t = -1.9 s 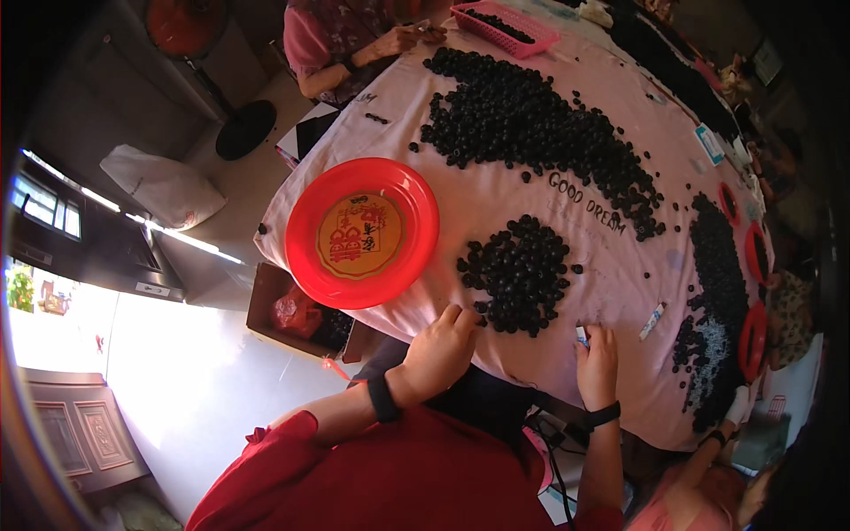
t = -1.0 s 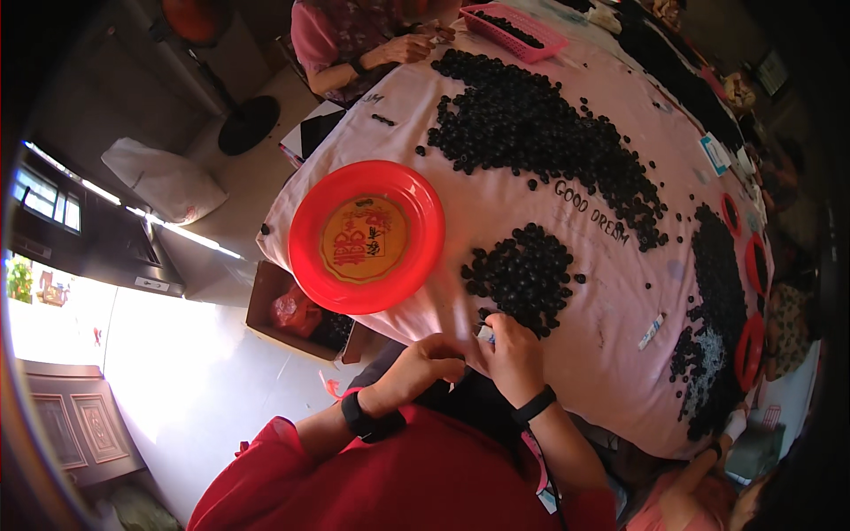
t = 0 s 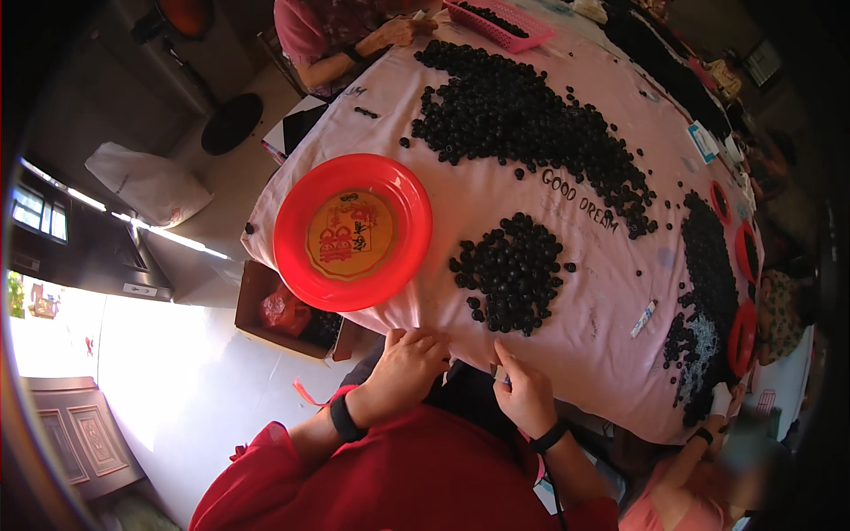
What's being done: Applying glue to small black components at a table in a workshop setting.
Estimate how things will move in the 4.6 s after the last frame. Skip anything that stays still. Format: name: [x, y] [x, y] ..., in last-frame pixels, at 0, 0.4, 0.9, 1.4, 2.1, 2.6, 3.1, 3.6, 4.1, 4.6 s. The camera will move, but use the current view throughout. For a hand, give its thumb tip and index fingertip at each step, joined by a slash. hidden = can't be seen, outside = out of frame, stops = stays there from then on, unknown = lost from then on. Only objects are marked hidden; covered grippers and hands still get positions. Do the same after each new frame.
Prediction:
small glue tube: [501, 374] [517, 379] [499, 384] [512, 373] [503, 371] [500, 374] [481, 376] [490, 377] [480, 377] [494, 381]
small black round component: [468, 349] [465, 352] [460, 355] [479, 360] [481, 358] [478, 359] stops
left hand: [443, 368]/[448, 356] [449, 365]/[453, 356] [457, 354]/[465, 356] [466, 348]/[485, 349] [466, 349]/[488, 351] [466, 348]/[487, 357] [466, 349]/[485, 355] [466, 350]/[485, 360] [468, 351]/[486, 361] [471, 352]/[489, 368]
right hand: [505, 380]/[501, 343] [513, 378]/[507, 357] [494, 378]/[497, 371] [519, 371]/[514, 372] [515, 370]/[511, 363] [508, 371]/[509, 365] [491, 375]/[493, 368] [496, 371]/[500, 364] [492, 372]/[487, 357] [501, 364]/[504, 361]

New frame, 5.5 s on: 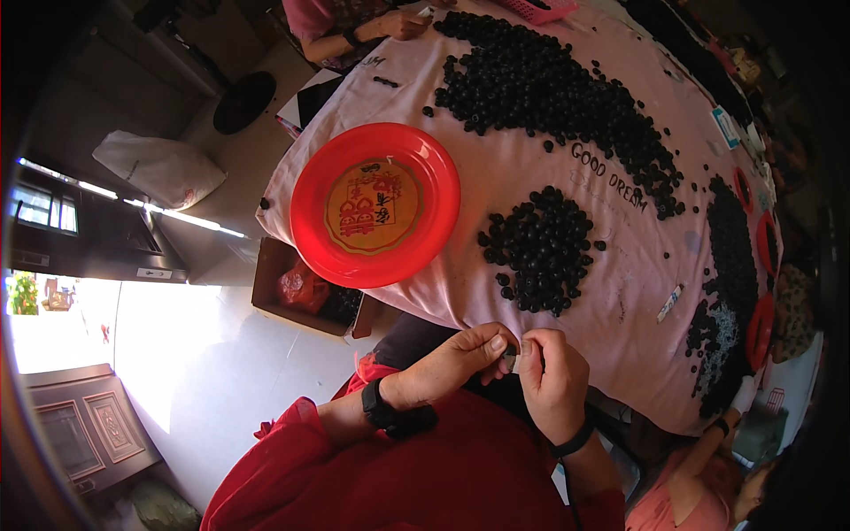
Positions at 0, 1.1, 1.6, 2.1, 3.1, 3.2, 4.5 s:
small glue tube: [517, 364] [554, 360] [514, 372] [517, 368] [525, 349] stops
small black round component: [510, 349] [509, 347] [510, 332] [518, 331] [513, 327] stops
left hand: [502, 337]/[517, 358] [502, 336]/[516, 353] [501, 324]/[513, 334] [510, 321]/[520, 328] [501, 308]/[518, 314] [502, 309]/[518, 315] [501, 318]/[518, 332]
right hand: [525, 345]/[530, 337] [566, 331]/[561, 324] [513, 346]/[524, 342] [523, 338]/[533, 330] [528, 332]/[529, 316] [526, 334]/[527, 315] [532, 322]/[529, 309]

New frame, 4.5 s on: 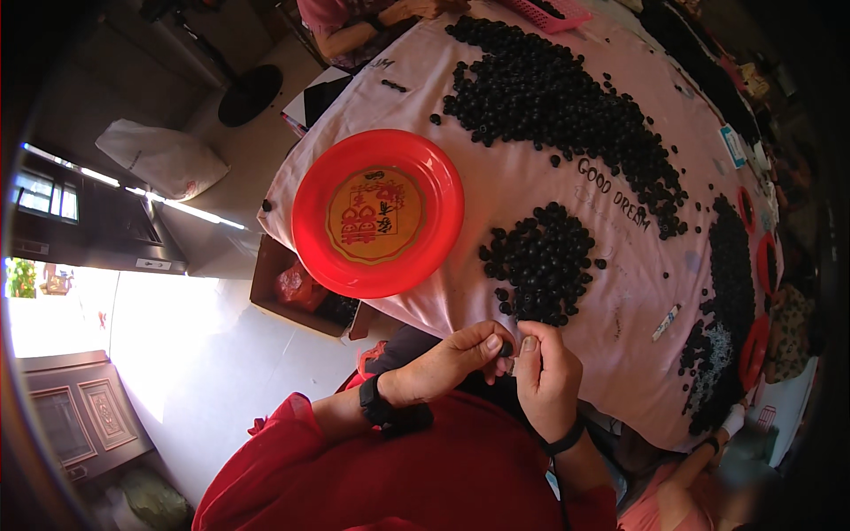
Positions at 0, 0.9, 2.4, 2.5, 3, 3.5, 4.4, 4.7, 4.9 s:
small glue tube: [515, 368] [512, 367] [510, 388] [505, 394] [506, 394] [506, 397] [513, 374] stops
left hand: [498, 335]/[513, 349] [497, 340]/[515, 354] [493, 337]/[506, 357] [492, 335]/[507, 355] [497, 341]/[511, 354] [496, 346]/[514, 361] stops
right hand: [528, 341]/[526, 328] [525, 340]/[526, 324] [512, 355]/[514, 340] [507, 361]/[508, 341] [510, 362]/[511, 345] [512, 366]/[512, 349] [527, 347]/[528, 329] stops

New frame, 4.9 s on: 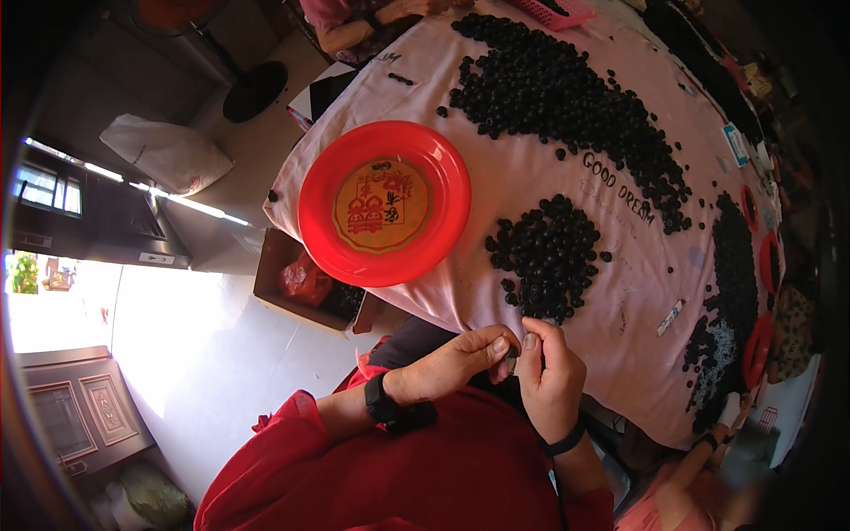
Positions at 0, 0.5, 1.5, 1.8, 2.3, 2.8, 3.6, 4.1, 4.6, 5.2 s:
small glue tube: [518, 365] [517, 367] [512, 375] [540, 357] [551, 360] [559, 362] [554, 360] [556, 356] [556, 353] [548, 344]
small black round component: [511, 350] [512, 352] [505, 353] [432, 257] hidden hidden [506, 295] [333, 182] stops
small black round component: [511, 297] [511, 297] [511, 297] [511, 297] [511, 297] [511, 297] [511, 297] [511, 297] [511, 297] [515, 320]
left hand: [505, 340]/[521, 358] [506, 343]/[520, 360] [504, 339]/[515, 361] [418, 262]/[446, 260] [478, 262]/[478, 245] [522, 315]/[525, 296] [500, 307]/[510, 287] [516, 309]/[520, 291] [503, 299]/[500, 291] [505, 317]/[503, 301]
right hand: [531, 338]/[532, 321] [529, 340]/[529, 323] [523, 345]/[524, 341] [550, 330]/[548, 328] [563, 334]/[560, 332] [571, 337]/[567, 333] [566, 333]/[562, 332] [567, 331]/[564, 329] [567, 327]/[562, 326] [558, 323]/[557, 314]

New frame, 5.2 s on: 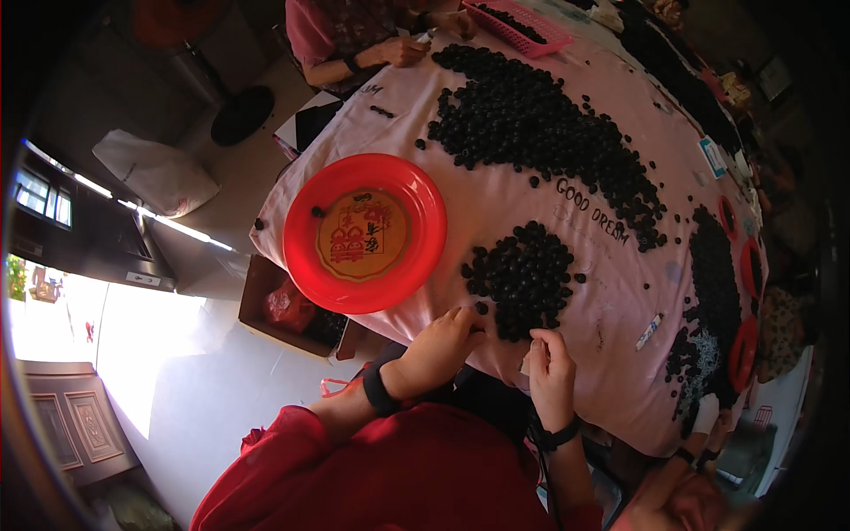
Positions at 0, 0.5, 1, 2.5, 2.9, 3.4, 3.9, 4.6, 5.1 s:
small glue tube: [526, 364] [514, 375] [495, 399] [504, 389] [504, 388] [499, 385] [498, 385] [497, 385] [528, 368]
small black round component: [486, 344] [490, 358] [492, 355] [496, 372] [491, 369] [490, 372] [491, 372] [489, 371] [488, 388]
left hand: [482, 340]/[480, 324] [486, 351]/[497, 346] [488, 351]/[497, 335] [488, 368]/[507, 369] [486, 361]/[500, 371] [486, 360]/[503, 374] [486, 362]/[502, 375] [486, 364]/[500, 376] [486, 376]/[501, 388]
right hand: [535, 343]/[533, 335] [519, 353]/[513, 337] [501, 371]/[503, 362] [523, 364]/[520, 343] [519, 363]/[516, 348] [512, 359]/[513, 341] [510, 358]/[511, 342] [508, 358]/[508, 342] [546, 343]/[546, 327]

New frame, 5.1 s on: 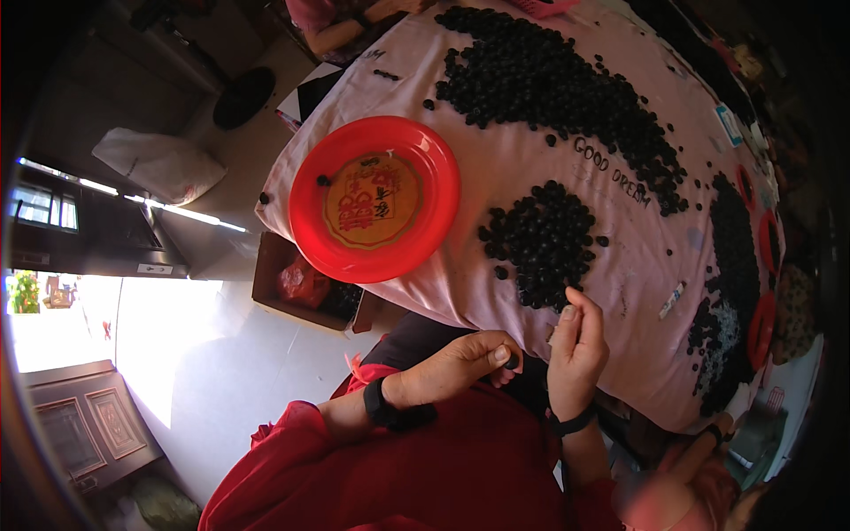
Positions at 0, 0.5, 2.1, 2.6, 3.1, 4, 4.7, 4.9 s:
small glue tube: [551, 337] [542, 356] [516, 371] [518, 357] [523, 352] [533, 344] [513, 367] [509, 371]
small black round component: [511, 360] [508, 344] [510, 339] [509, 340] [509, 341] [508, 346] [506, 339] [505, 336]
left hand: [508, 346]/[523, 358] [499, 326]/[520, 328] [501, 331]/[518, 340] [501, 329]/[519, 342] [502, 331]/[519, 345] [501, 331]/[517, 348] [500, 326]/[514, 345] [499, 326]/[514, 341]
right hand: [570, 310]/[570, 293] [554, 324]/[548, 316] [524, 337]/[525, 330] [530, 328]/[531, 319] unknown

